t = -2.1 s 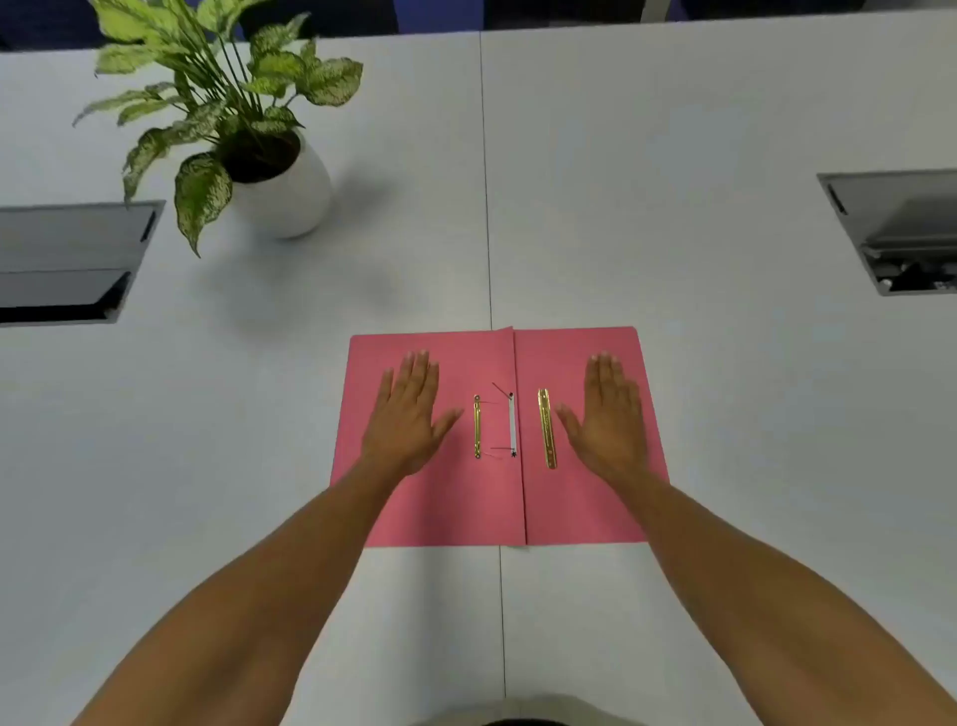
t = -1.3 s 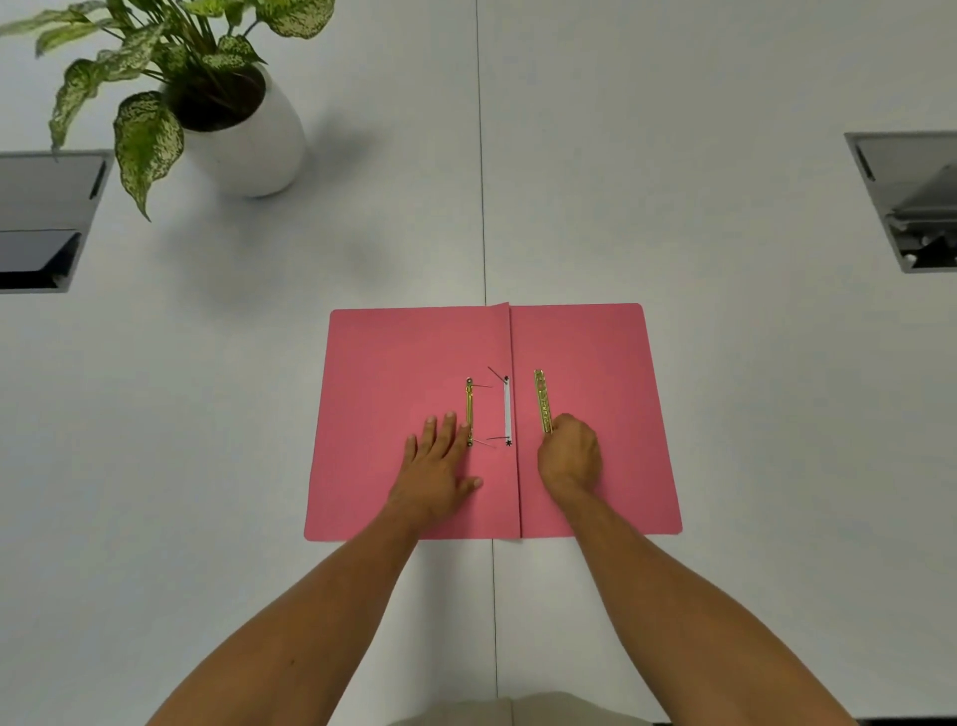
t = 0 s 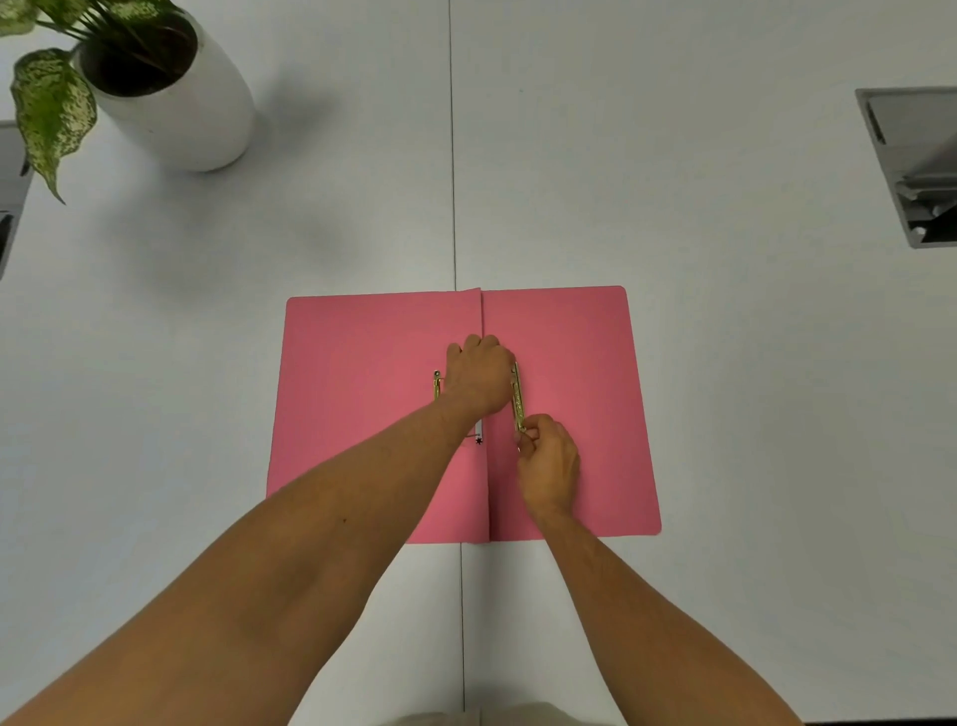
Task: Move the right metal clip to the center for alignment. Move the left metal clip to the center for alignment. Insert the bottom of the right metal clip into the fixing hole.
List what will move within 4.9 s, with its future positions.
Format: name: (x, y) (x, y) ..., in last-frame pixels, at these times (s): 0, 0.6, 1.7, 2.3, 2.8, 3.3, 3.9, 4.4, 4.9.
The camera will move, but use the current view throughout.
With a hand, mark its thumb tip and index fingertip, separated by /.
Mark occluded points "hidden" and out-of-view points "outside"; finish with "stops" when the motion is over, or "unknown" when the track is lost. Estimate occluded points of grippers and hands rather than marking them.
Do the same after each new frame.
gold metal clip bar: (517, 406) (519, 406) (471, 392) stops
left hand: (498, 374)/(506, 363) (515, 368)/(515, 359) (462, 375)/(470, 365) (470, 373)/(478, 365) (469, 372)/(478, 365) (473, 376)/(479, 361) (467, 448)/(473, 437) (480, 432)/(487, 421) (479, 433)/(486, 419)
right hand: (527, 442)/(522, 430) (523, 424)/(523, 423) (474, 400)/(471, 397) (480, 403)/(479, 401) stops

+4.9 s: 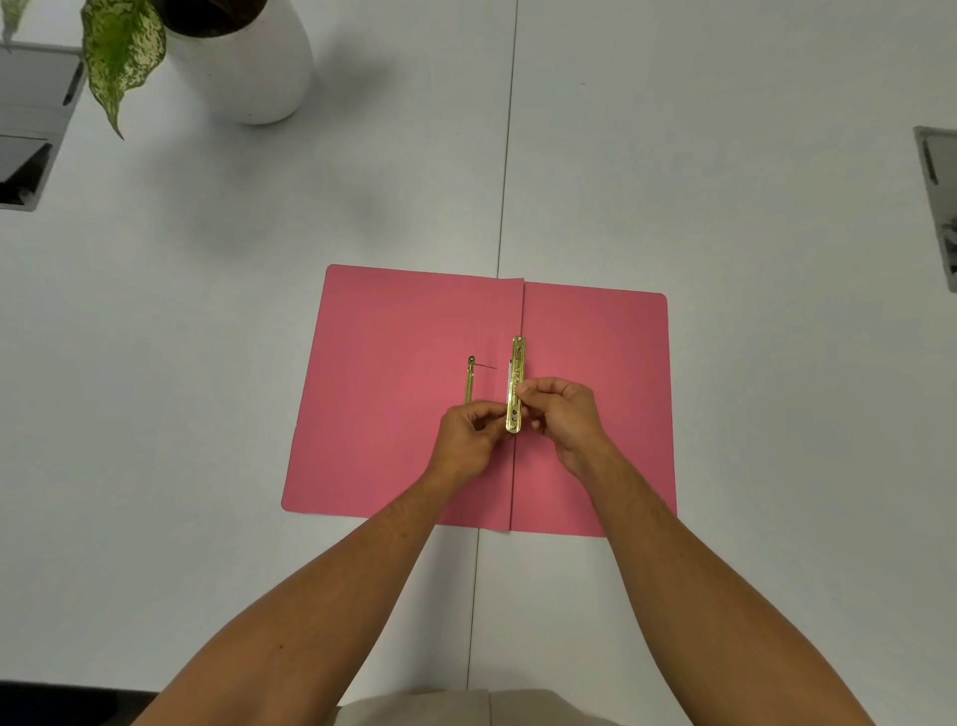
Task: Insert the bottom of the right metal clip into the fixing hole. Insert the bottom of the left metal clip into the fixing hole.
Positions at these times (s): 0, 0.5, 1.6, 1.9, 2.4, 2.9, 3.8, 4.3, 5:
left hand: (511, 422)/(521, 409) (511, 425)/(519, 411) (506, 426)/(508, 380) (506, 430)/(509, 376) stops
right hand: (517, 393)/(517, 391) (515, 395)/(514, 394) (510, 404)/(515, 402) (510, 405)/(517, 405) (519, 374)/(520, 368) (509, 359)/(501, 356) (513, 354)/(507, 348) (518, 354)/(515, 349) (524, 367)/(517, 349)

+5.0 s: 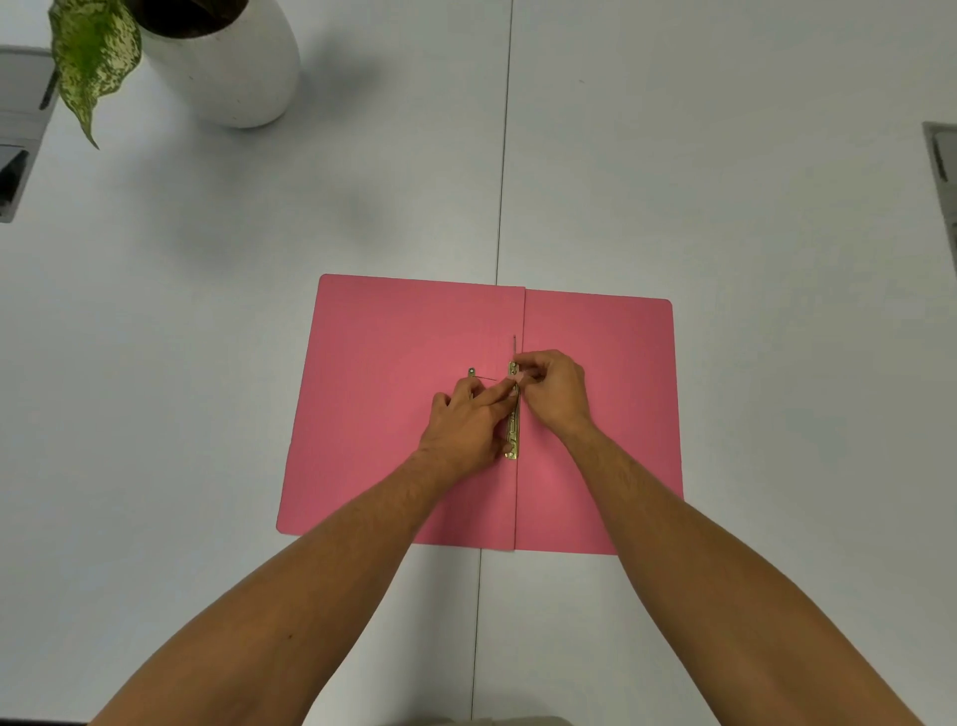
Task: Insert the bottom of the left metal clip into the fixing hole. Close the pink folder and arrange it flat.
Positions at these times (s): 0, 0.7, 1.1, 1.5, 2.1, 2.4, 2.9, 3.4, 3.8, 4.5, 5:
pink paper folder: (490, 416) (490, 416) (490, 416) (490, 416) (490, 416) (490, 416) (490, 416) (490, 416) (489, 420) (522, 421) (573, 422)
left hand: (505, 443)/(516, 389) (504, 440)/(515, 394) (504, 443)/(513, 396) (511, 438)/(516, 397) (510, 433)/(513, 394) (509, 436)/(512, 393) (504, 438)/(511, 392) (390, 434)/(310, 421) (369, 440)/(292, 417) (376, 392)/(369, 382) (506, 406)/(525, 429)
right hand: (525, 379)/(517, 359) (514, 452)/(513, 450) (513, 464)/(501, 461) (522, 464)/(510, 462) (523, 471)/(512, 459) (516, 477)/(507, 466) (516, 483)/(511, 459) (529, 484)/(521, 449) (533, 499)/(520, 450) (621, 474)/(671, 449) (611, 489)/(664, 453)

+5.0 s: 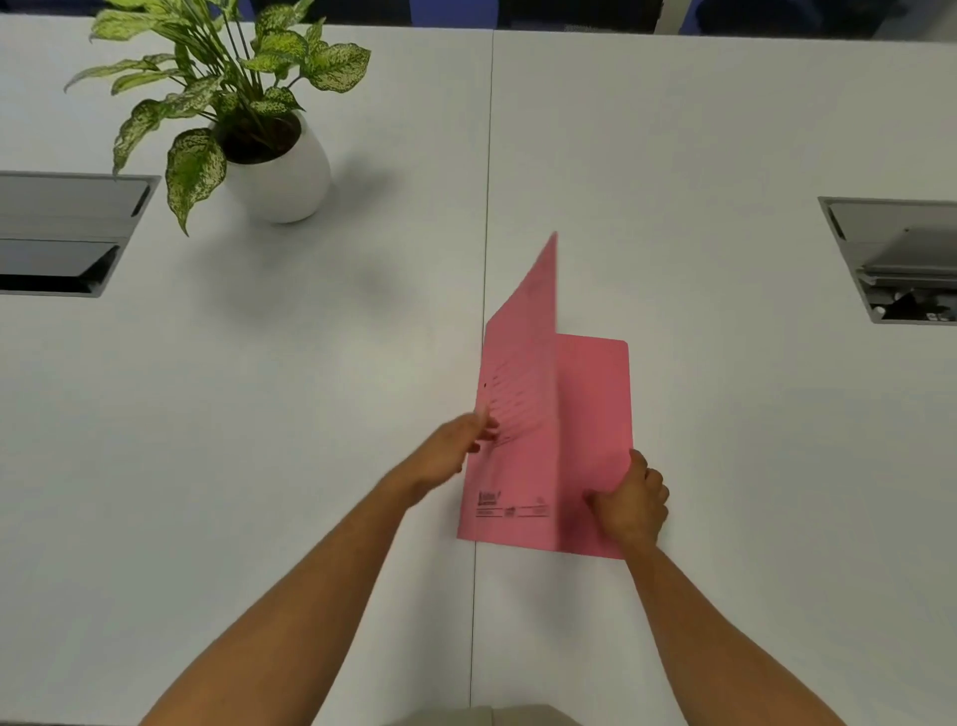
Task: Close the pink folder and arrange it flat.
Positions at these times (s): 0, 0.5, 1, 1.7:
pink paper folder: (549, 434) (547, 443) (504, 423) (410, 323)
left hand: (484, 401)/(504, 428) (481, 468)/(455, 448) (422, 443)/(424, 431) (338, 337)/(333, 324)
right hand: (585, 490)/(629, 459) (616, 459)/(612, 467) (568, 459)/(574, 440) (464, 343)/(477, 330)

